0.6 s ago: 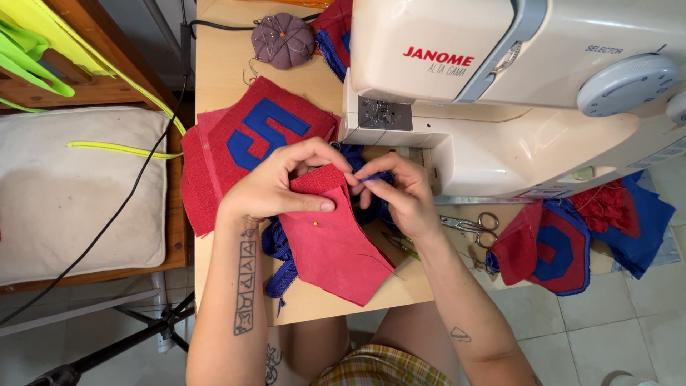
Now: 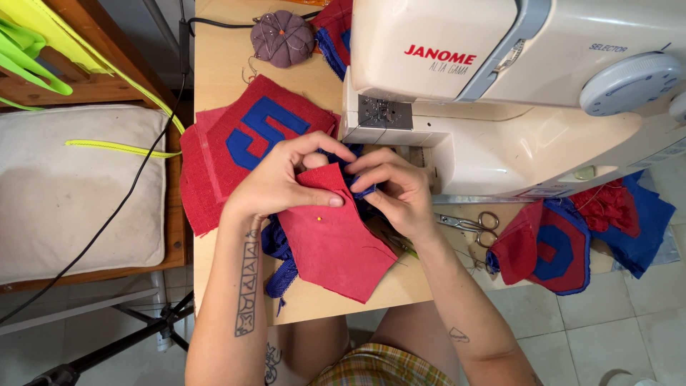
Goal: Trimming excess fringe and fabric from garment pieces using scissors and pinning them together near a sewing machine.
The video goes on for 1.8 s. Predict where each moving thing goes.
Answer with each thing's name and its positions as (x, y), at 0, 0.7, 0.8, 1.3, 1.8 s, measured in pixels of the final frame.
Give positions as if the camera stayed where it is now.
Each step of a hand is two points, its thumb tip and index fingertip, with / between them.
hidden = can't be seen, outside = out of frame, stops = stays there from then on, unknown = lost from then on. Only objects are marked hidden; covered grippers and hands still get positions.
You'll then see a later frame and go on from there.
left hand: (346, 206)/(353, 158) (353, 203)/(347, 186) stops

